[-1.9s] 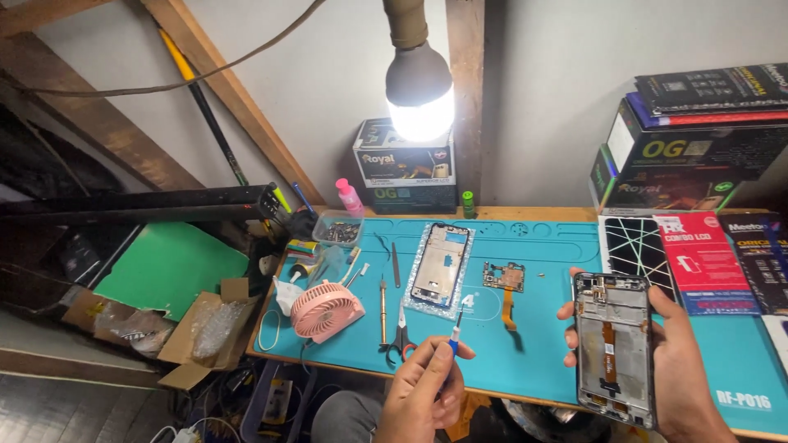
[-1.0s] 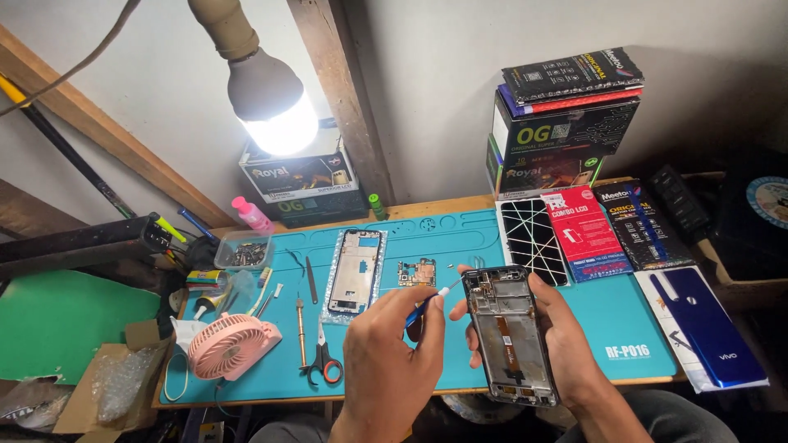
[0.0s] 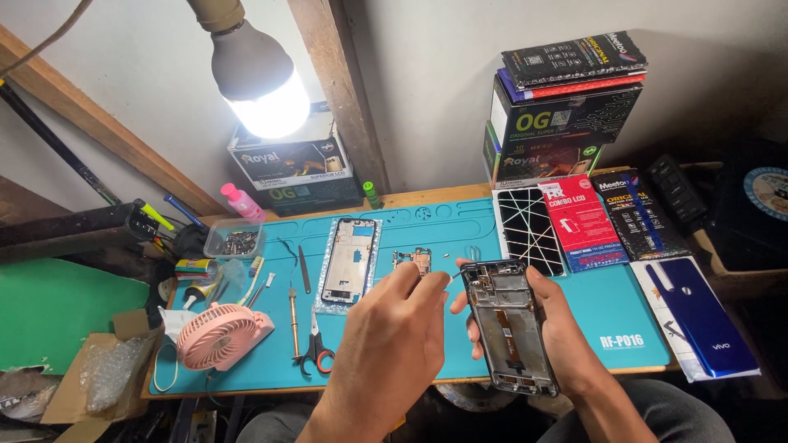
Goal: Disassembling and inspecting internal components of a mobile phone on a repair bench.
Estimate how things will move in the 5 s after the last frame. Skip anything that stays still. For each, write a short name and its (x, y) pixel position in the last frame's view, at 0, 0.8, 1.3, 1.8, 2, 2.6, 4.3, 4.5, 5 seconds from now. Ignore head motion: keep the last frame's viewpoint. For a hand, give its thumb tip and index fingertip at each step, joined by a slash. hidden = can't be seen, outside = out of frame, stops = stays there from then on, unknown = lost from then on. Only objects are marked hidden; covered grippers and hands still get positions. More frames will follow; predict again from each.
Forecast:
opened phone chassis: (510, 326) (505, 332) (520, 317) (506, 285) (502, 277) (505, 278) hidden hidden (486, 318)
blue-handled screwdriver: (451, 279) (450, 284) (364, 272) (135, 212) (156, 211) (157, 202) (167, 214) stops
thin dark screwdriver bit: hidden hidden hidden hidden hidden hidden (141, 241) (140, 234) (367, 299)
left hand: (442, 298)/(445, 278) (452, 296)/(433, 312) (340, 275)/(355, 275) (128, 212)/(131, 213) (147, 208)/(147, 214) (150, 208)/(147, 197) (96, 230)/(110, 227) (99, 220)/(107, 222) (349, 308)/(366, 305)
right hand: (529, 263)/(458, 263) (522, 270)/(454, 268) (541, 250)/(480, 252) unknown

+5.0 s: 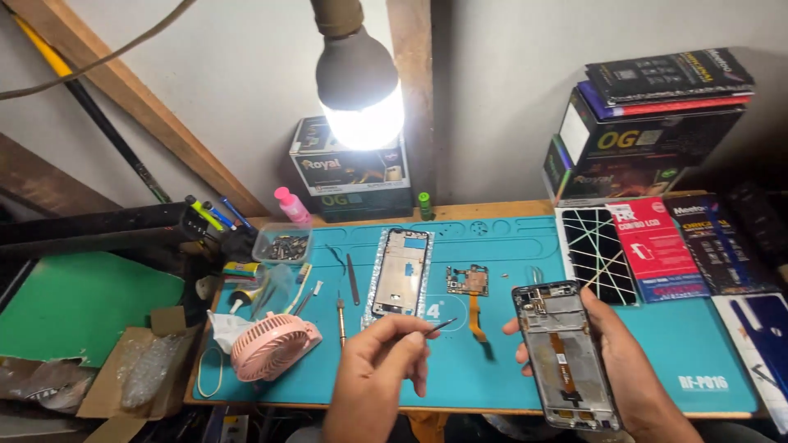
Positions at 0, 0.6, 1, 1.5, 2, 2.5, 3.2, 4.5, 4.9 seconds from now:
opened phone chassis: (565, 354) (578, 363) (580, 365) (582, 366) (581, 366) (587, 367) (589, 362) (536, 380) (537, 365)
thin dark screwdriver bit: (440, 326) (512, 312) (517, 310) (519, 310) (526, 313) (532, 312) (529, 309) (436, 409) outside
left hand: (420, 335)/(437, 332) (502, 322)/(506, 316) (506, 319)/(510, 316) (509, 321)/(512, 316) (516, 327)/(518, 327) (522, 330)/(522, 341) (518, 325)/(516, 327) (435, 409)/(437, 385) outside/(457, 428)
right hand: (585, 285)/(510, 327) (597, 295)/(520, 331) (600, 297)/(520, 331) (600, 299)/(522, 332) (599, 303)/(523, 331) (606, 302)/(529, 335) (612, 297)/(531, 328) (531, 337)/(532, 306) (545, 332)/(546, 301)

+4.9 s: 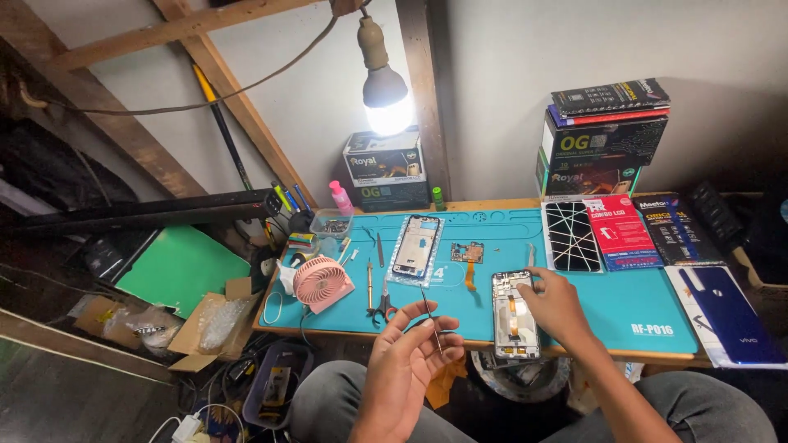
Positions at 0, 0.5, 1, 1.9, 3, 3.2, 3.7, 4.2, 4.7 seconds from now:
opened phone chassis: (515, 314) (517, 321) (511, 313) (518, 297) hidden hidden hidden (555, 301) (507, 296)
thin dark screwdriver bit: (433, 325) (429, 316) (395, 289) (380, 289) (254, 213) (262, 205) hidden hidden hidden
lime-green screwdriver: (282, 198) (282, 198) (282, 198) (282, 198) (282, 198) (282, 198) (282, 198) (272, 190) (262, 179)
left hand: (428, 322)/(433, 307) (428, 319)/(430, 307) (401, 298)/(403, 287) (387, 301)/(389, 289) (247, 213)/(249, 213) (258, 209)/(262, 207) (271, 209)/(272, 203) (274, 189)/(269, 180) (257, 168)/(253, 170)

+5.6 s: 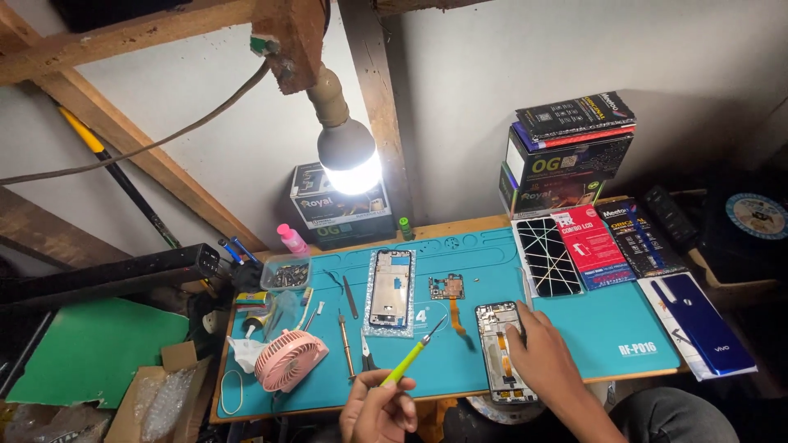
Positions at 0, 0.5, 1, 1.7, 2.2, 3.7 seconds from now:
lime-green screwdriver: (404, 364) (491, 333) (498, 376) (487, 372) (486, 375) (485, 367)
small metal screwdriver collar: (426, 340) (450, 355) (483, 376) (467, 372) hidden hidden
left hand: (391, 381)/(391, 377) (485, 365)/(461, 355) (489, 378)/(485, 378) (473, 370)/(470, 382) (469, 360)/(467, 392) (457, 353)/(464, 349)
right hand: (507, 324)/(520, 300) (482, 339)/(464, 330) (496, 381)/(474, 382) (480, 378)/(464, 378) (480, 378)/(466, 374) (480, 372)/(468, 363)

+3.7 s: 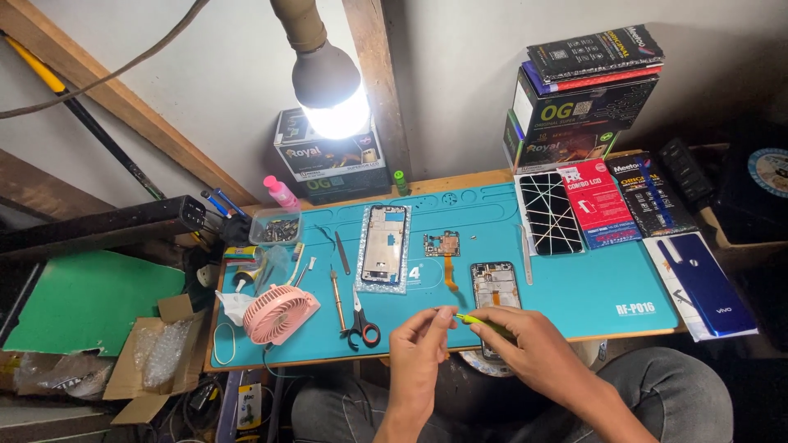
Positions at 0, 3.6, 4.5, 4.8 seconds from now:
lime-green screwdriver: (477, 322) (479, 297) (506, 312) (499, 318)
left hand: (447, 309)/(455, 305) (218, 243)/(225, 247) (463, 308)/(467, 308) (463, 319)/(467, 322)
right hand: (471, 328)/(459, 319) (469, 302)/(457, 296) (495, 311)/(478, 307) (490, 324)/(474, 316)

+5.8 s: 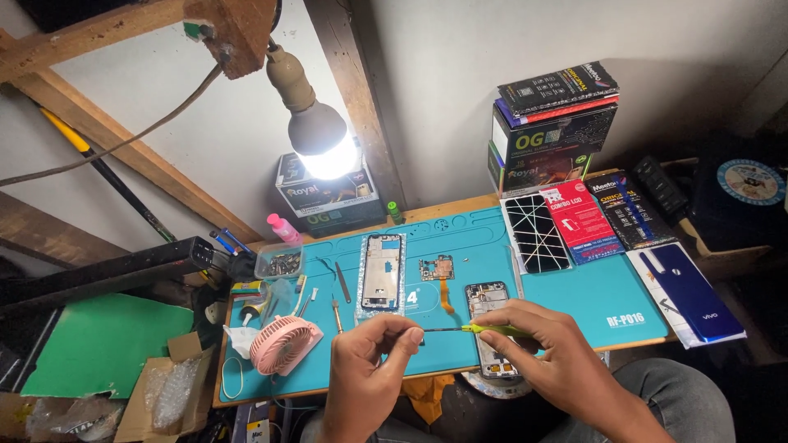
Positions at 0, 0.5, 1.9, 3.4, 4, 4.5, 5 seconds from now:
thin dark screwdriver bit: (441, 330) (440, 336) (409, 314) (455, 331) (453, 335) (452, 338) (441, 339)
lime-green screwdriver: (492, 330) (490, 337) (528, 303) (488, 325) (485, 330) (482, 335) (478, 337)
left hand: (417, 331)/(422, 338) (418, 337)/(423, 342) (386, 324)/(393, 324) (437, 337)/(443, 336) (441, 339)/(447, 336) (441, 343)/(446, 336) (431, 340)/(439, 344)
right hand: (483, 339)/(469, 326) (482, 348)/(466, 336) (536, 311)/(519, 296) (493, 337)/(475, 318) (490, 343)/(472, 320) stops

